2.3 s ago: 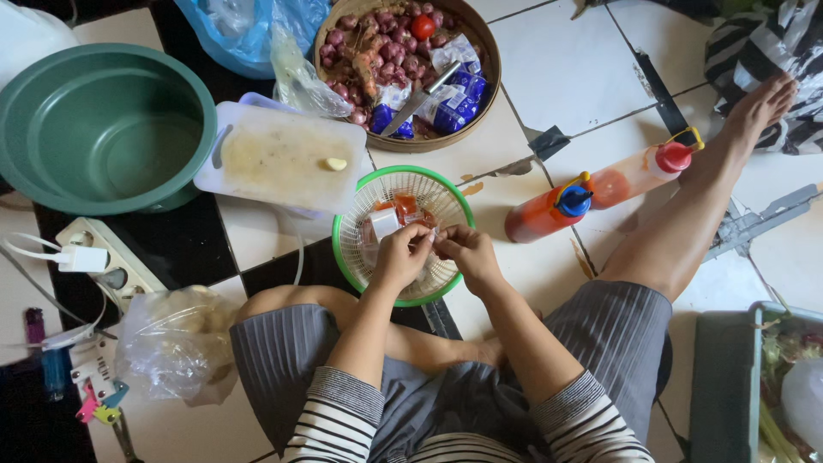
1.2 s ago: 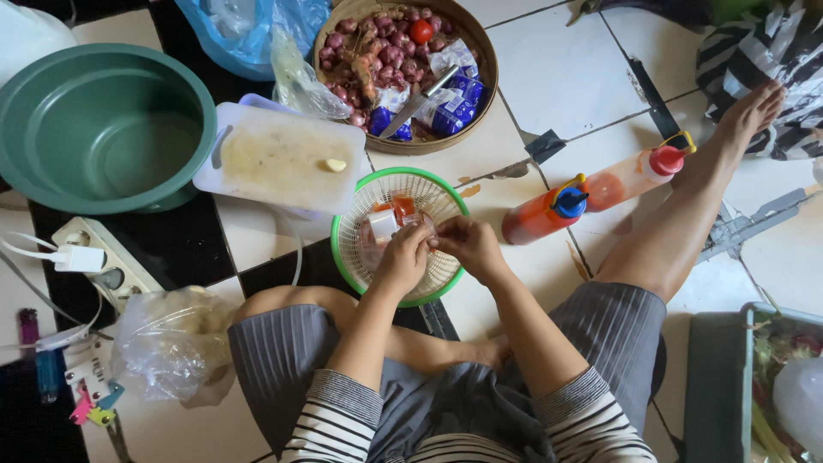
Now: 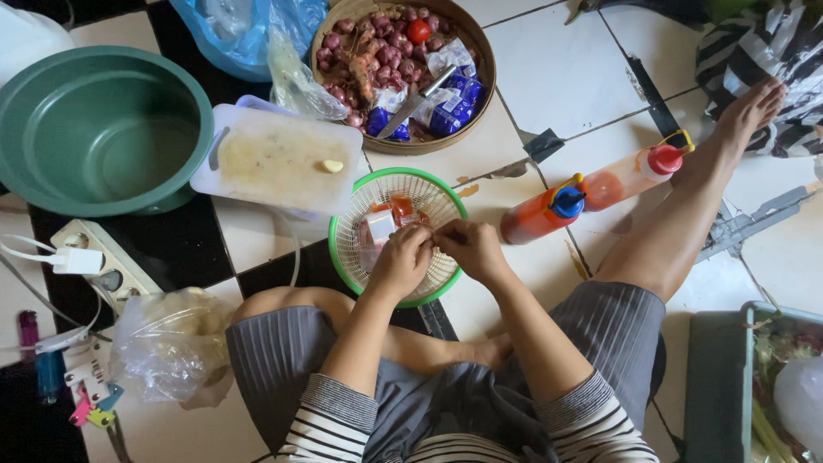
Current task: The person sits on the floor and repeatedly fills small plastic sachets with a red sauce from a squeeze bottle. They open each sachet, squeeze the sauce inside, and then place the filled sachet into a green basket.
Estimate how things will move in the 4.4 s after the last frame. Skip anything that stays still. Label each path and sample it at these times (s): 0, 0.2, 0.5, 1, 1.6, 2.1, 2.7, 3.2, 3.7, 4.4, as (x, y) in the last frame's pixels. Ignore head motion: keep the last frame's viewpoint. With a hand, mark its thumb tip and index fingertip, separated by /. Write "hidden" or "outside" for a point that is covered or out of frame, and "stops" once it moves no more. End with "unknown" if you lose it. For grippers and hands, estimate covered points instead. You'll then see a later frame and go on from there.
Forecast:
red sauce squeeze bottle with blue cap: (540, 216) (540, 216) (540, 216) (540, 216) (540, 216) (540, 216) (540, 216) (540, 216) (546, 219) (564, 201)
small clear plastic sachet: (432, 239) (432, 240) (435, 236) (437, 234) (440, 235) (438, 233) (456, 234) (503, 224) (518, 229) (432, 235)
left hand: (429, 243)/(433, 242) (430, 244)/(431, 245) (433, 242)/(432, 238) (435, 239)/(435, 237) (445, 248)/(444, 219) (441, 240)/(441, 223) (473, 246)/(463, 223) (526, 239)/(512, 212) (540, 243)/(525, 218) (455, 245)/(437, 221)
right hand: (436, 241)/(436, 235) (437, 243)/(437, 238) (441, 242)/(440, 238) (442, 240)/(441, 239) (446, 233)/(448, 229) (446, 232)/(448, 229) (460, 241)/(458, 234) (595, 224)/(600, 224) (561, 201)/(530, 229) (549, 197)/(564, 187)

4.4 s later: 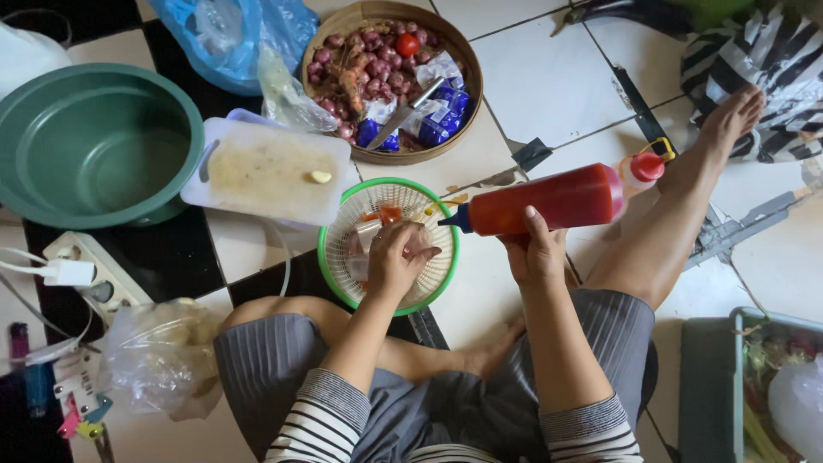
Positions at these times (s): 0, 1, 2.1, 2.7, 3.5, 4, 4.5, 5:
red sauce squeeze bottle with blue cap: (540, 203) (477, 200) (483, 202) (510, 204) (524, 222) stops
small clear plastic sachet: (417, 239) (411, 240) (411, 242) (407, 242) (443, 239) (469, 240) (465, 249) (456, 250)
left hand: (440, 249)/(422, 226) (435, 246)/(419, 223) (437, 248)/(418, 225) (433, 246)/(414, 223) (460, 249)/(453, 231) (462, 245)/(459, 230) (461, 243)/(458, 235) (456, 248)/(455, 245)
right hand: (530, 200)/(545, 190) (461, 197)/(499, 178) (466, 193)/(508, 180) (509, 192)/(528, 194) (536, 222)/(496, 228) (479, 232)/(480, 238) (476, 245)/(476, 243) (459, 251)/(461, 245)

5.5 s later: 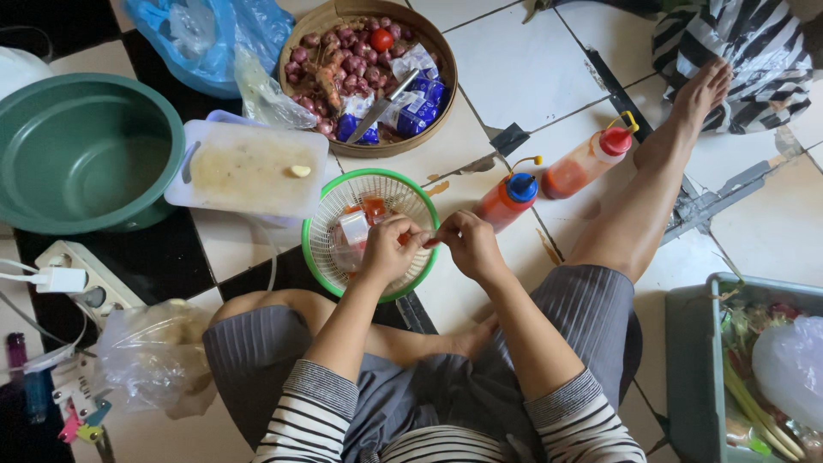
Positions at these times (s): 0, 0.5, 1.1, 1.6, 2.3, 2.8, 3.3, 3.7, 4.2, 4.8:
small clear plastic sachet: (433, 238) (435, 231) (432, 231) (422, 245) (431, 221) (415, 230) (415, 237) (420, 232) (432, 225) (454, 228)
left hand: (428, 232)/(422, 236) (432, 230)/(427, 227) (439, 239)/(427, 208) (406, 219)/(438, 236) (444, 240)/(428, 232) (427, 232)/(415, 216) (431, 235)/(416, 210) (433, 237)/(420, 202) (441, 230)/(431, 212) (454, 228)/(453, 220)
right hand: (440, 232)/(442, 232) (440, 224)/(442, 221) (437, 215)/(433, 221) (439, 223)/(438, 217) (453, 207)/(453, 209) (436, 219)/(436, 219) (429, 230)/(430, 229) (430, 227)/(434, 223) (447, 220)/(447, 220) (454, 230)/(454, 229)

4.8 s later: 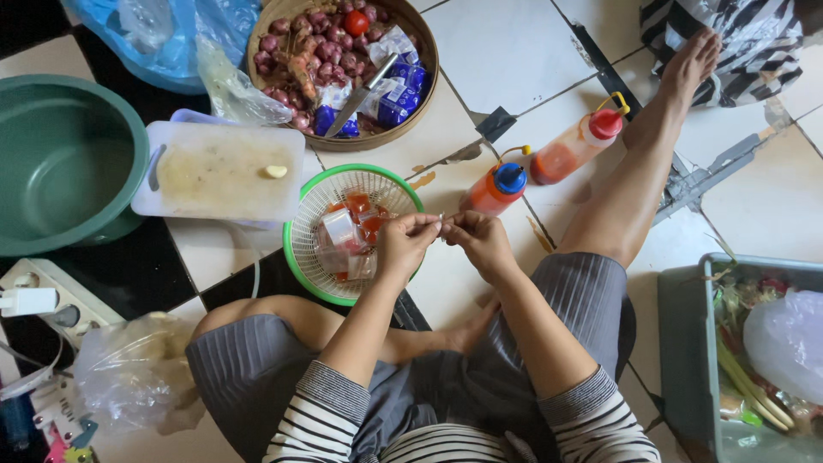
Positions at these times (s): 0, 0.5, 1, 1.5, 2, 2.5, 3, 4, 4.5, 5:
small clear plastic sachet: (441, 225) (448, 227) (440, 227) (436, 230) (432, 232) (429, 234) (430, 234) (429, 230) (427, 234) (427, 237)
left hand: (442, 225)/(440, 216) (445, 230)/(441, 218) (438, 228)/(432, 221) (433, 230)/(431, 220) (425, 236)/(428, 224) (427, 237)/(429, 226) (428, 237)/(425, 225) (422, 235)/(425, 222) (437, 246)/(427, 222) (441, 248)/(426, 227)

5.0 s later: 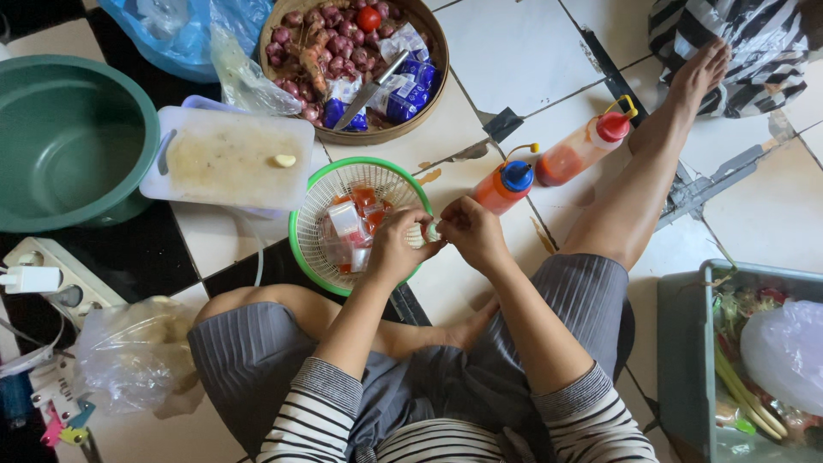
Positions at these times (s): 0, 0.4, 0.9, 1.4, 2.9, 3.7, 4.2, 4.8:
red sauce squeeze bottle with blue cap: (503, 189) (503, 189) (503, 189) (495, 198) (485, 179) (461, 182) stops
small clear plastic sachet: (431, 231) (428, 236) (442, 224) (458, 217) (388, 222) stops
left hand: (444, 243)/(430, 221) (447, 248)/(432, 228) (451, 236)/(438, 211) (480, 231)/(466, 202) (408, 229)/(389, 210) stops
right hand: (444, 227)/(444, 217) (443, 227)/(443, 216) (459, 217)/(462, 207) (532, 194)/(510, 220) (454, 189)/(501, 174) (429, 192)/(485, 169) stops

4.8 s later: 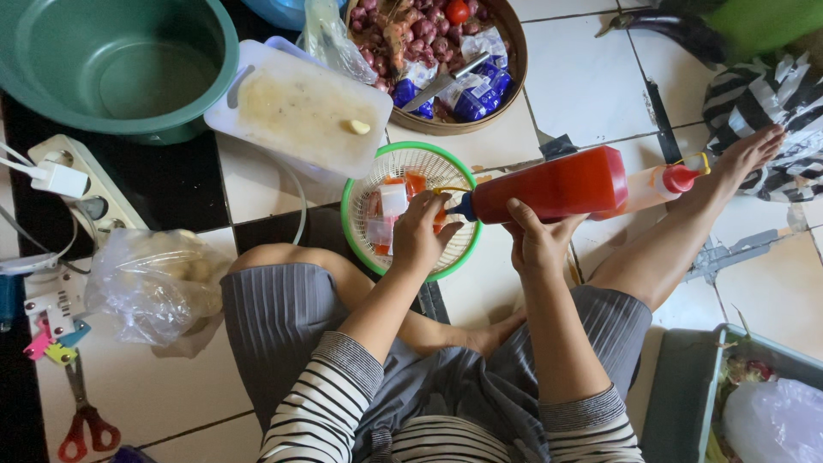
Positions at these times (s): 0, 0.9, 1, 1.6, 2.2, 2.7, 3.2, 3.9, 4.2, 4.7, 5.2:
red sauce squeeze bottle with blue cap: (544, 188) (551, 192) (552, 190) (570, 202) (548, 210) (562, 209) stops
small clear plastic sachet: (440, 216) (442, 216) (442, 216) (453, 209) (501, 223) (507, 238) (486, 228) (454, 234) (451, 233) stops
left hand: (461, 225)/(449, 196) (464, 226)/(451, 198) (463, 226)/(451, 198) (479, 222)/(464, 189) (515, 234)/(509, 208) (512, 246)/(513, 231) (482, 219)/(480, 217) (457, 222)/(453, 220) (450, 223)/(447, 222) (442, 217)/(439, 220) (441, 216)/(439, 217)
right hand: (512, 189)/(572, 180) (519, 191)/(578, 186) (520, 190)/(578, 185) (566, 193)/(571, 199) (563, 223)/(525, 227) (525, 235)/(526, 222) (497, 222)/(499, 222) (457, 226)/(459, 221) (453, 228)/(453, 225) (459, 225)/(460, 220) (457, 224)/(457, 219)

